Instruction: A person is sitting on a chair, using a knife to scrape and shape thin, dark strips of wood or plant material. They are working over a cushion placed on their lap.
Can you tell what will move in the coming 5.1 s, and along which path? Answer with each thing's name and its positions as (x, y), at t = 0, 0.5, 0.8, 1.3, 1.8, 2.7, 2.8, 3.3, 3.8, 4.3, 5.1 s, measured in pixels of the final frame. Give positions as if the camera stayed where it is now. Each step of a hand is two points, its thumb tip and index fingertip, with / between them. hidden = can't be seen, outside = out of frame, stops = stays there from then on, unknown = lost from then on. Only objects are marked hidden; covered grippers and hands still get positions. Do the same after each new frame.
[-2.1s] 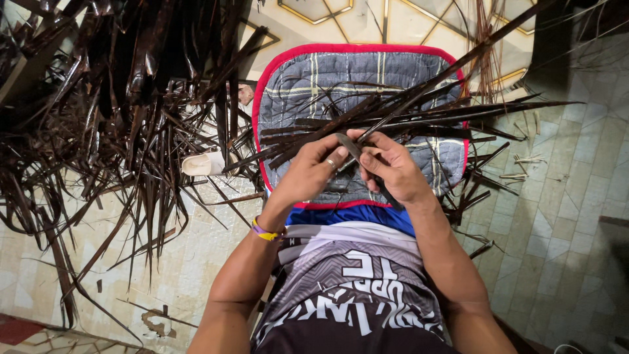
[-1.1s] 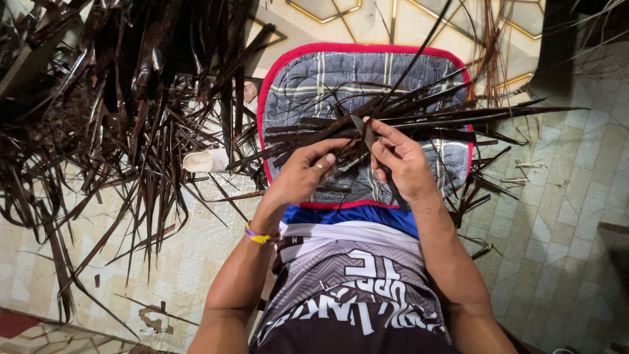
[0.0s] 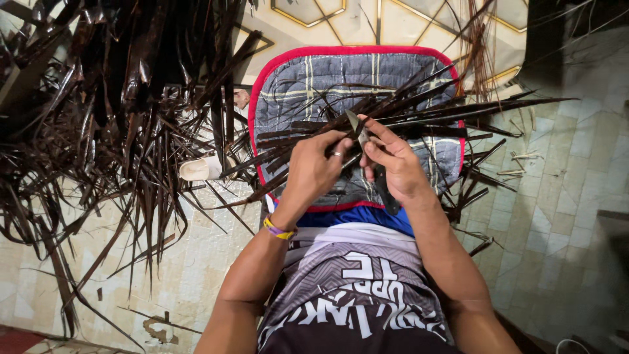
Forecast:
black-handled knife: (374, 162) (389, 152) (384, 154) (381, 158) (387, 155) (384, 152) (393, 148) (399, 144) (434, 109) (442, 102) (439, 138)
thin dark palm leaf strip: (418, 87) (403, 101) (416, 98) (440, 74) (406, 100) (398, 101) (402, 102) (393, 104) (445, 88) (467, 64) hidden
left hand: (351, 140)/(351, 136) (321, 158)/(322, 152) (312, 154)/(316, 132) (357, 136)/(360, 133) (325, 151)/(329, 150) (336, 148)/(342, 146) (328, 151)/(334, 149) (307, 158)/(311, 155) (253, 145)/(258, 140) (352, 193)/(341, 172) (335, 135)/(325, 129)
right hand: (366, 145)/(363, 119) (387, 134)/(388, 112) (381, 136)/(382, 115) (378, 140)/(379, 116) (388, 137)/(389, 116) (386, 136)/(386, 111) (398, 131)/(399, 106) (402, 121)/(395, 94) (446, 79)/(435, 89) (419, 103)/(457, 60) (418, 134)/(426, 123)

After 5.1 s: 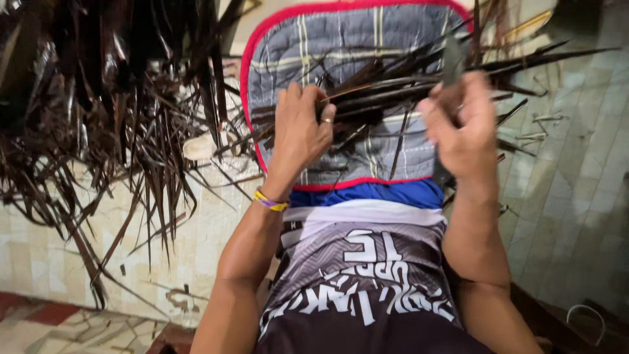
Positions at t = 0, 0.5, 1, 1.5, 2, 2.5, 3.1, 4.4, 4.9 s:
black-handled knife: (450, 106) (439, 111) (479, 112) (486, 112) (369, 132) (355, 134) (358, 147) (381, 127) (374, 132)
thin dark palm leaf strip: (403, 84) (395, 81) (385, 83) (380, 68) (402, 15) (400, 64) (407, 71) (400, 65) (397, 63)
left hand: (334, 108)/(323, 101) (315, 105)/(307, 103) (281, 121)/(279, 113) (279, 119)/(280, 112) (321, 100)/(330, 90) (330, 105)/(337, 99) (331, 122)/(325, 139) (326, 129)/(337, 117) (319, 131)/(328, 119)
right hand: (425, 103)/(435, 89) (434, 67)/(428, 66) (511, 57)/(512, 56) (521, 61)/(523, 57) (371, 106)/(355, 113) (351, 116)/(343, 116) (353, 132)/(344, 113) (378, 105)/(373, 76) (369, 112)/(357, 82)

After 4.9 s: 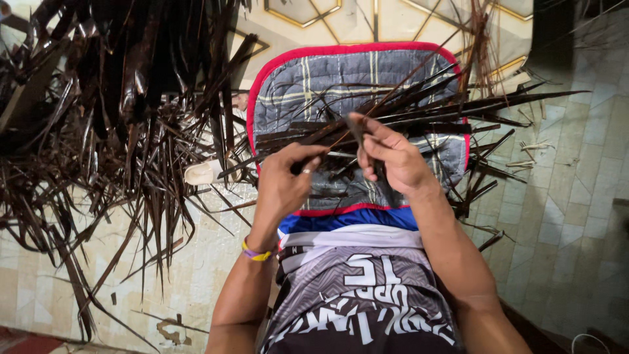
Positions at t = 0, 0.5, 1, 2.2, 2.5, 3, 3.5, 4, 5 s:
black-handled knife: (371, 160) (361, 157) (365, 156) (381, 141) (379, 140) (398, 131) (390, 126) (392, 128) (384, 142)
thin dark palm leaf strip: (391, 100) (403, 95) (408, 93) (405, 98) (402, 94) (392, 97) (426, 82) (435, 77) (401, 103)
left hand: (320, 160)/(329, 149) (337, 132)/(348, 125) (341, 139)/(349, 133) (329, 147)/(335, 146) (318, 149)/(325, 146) (296, 146)/(303, 141) (371, 137)/(354, 110) (367, 140)/(366, 138) (336, 142)/(339, 149)
right hand: (366, 142)/(355, 116) (357, 141)/(354, 111) (365, 146)/(356, 120) (382, 125)/(374, 96) (380, 127)/(371, 101) (403, 104)/(397, 81) (395, 106)/(395, 85) (396, 110)/(394, 86) (385, 127)/(378, 105)

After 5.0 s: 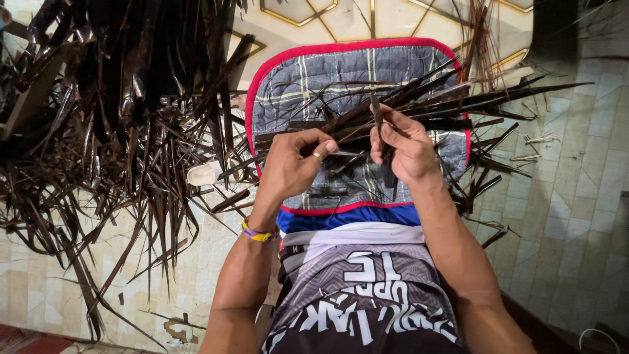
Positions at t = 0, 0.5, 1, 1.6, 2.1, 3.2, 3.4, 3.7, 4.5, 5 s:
black-handled knife: (382, 141) (395, 135) (381, 142) (391, 133) (374, 140) (415, 116) (428, 111) (403, 134) (374, 160) (402, 137)
thin dark palm leaf strip: (398, 101) (394, 107) (398, 101) (389, 106) (399, 101) (366, 113) (366, 112) (378, 106) (395, 111) (392, 111)
left hand: (333, 143)/(337, 149) (311, 154)/(315, 159) (335, 147)/(339, 148) (312, 158)/(315, 156) (330, 146)/(338, 146) (277, 153)/(283, 149) (290, 143)/(295, 141) (312, 136)/(319, 136) (340, 150)/(343, 157) (315, 155)/(319, 156)
right hand: (383, 126)/(375, 104) (398, 120)/(389, 101) (382, 132)/(374, 111) (395, 119)/(387, 101) (377, 130)/(371, 109) (421, 99)/(431, 90) (436, 98)/(455, 94) (410, 113)/(417, 103) (371, 145)/(361, 126) (408, 117)/(393, 98)

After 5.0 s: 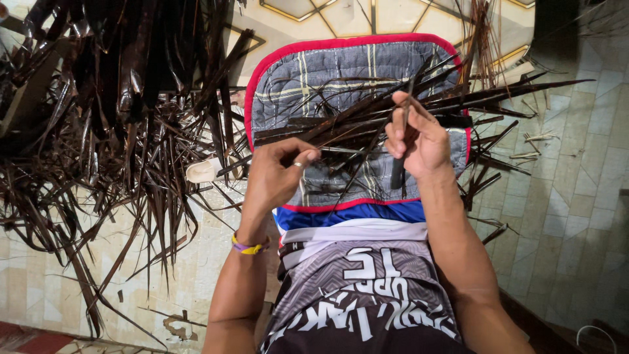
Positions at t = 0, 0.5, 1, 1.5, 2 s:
black-handled knife: (404, 133) (414, 129) (376, 165) (414, 127) (383, 148)
thin dark palm leaf strip: (393, 106) (378, 103) (390, 105) (370, 107) (387, 108)
left hand: (316, 151)/(319, 152) (301, 149)/(307, 147) (329, 143)/(331, 143) (279, 149)/(284, 148) (353, 125)/(356, 110)
right hand: (410, 112)/(395, 93) (429, 102)/(412, 81) (365, 135)/(351, 119) (427, 100)/(409, 85) (384, 118)/(360, 118)

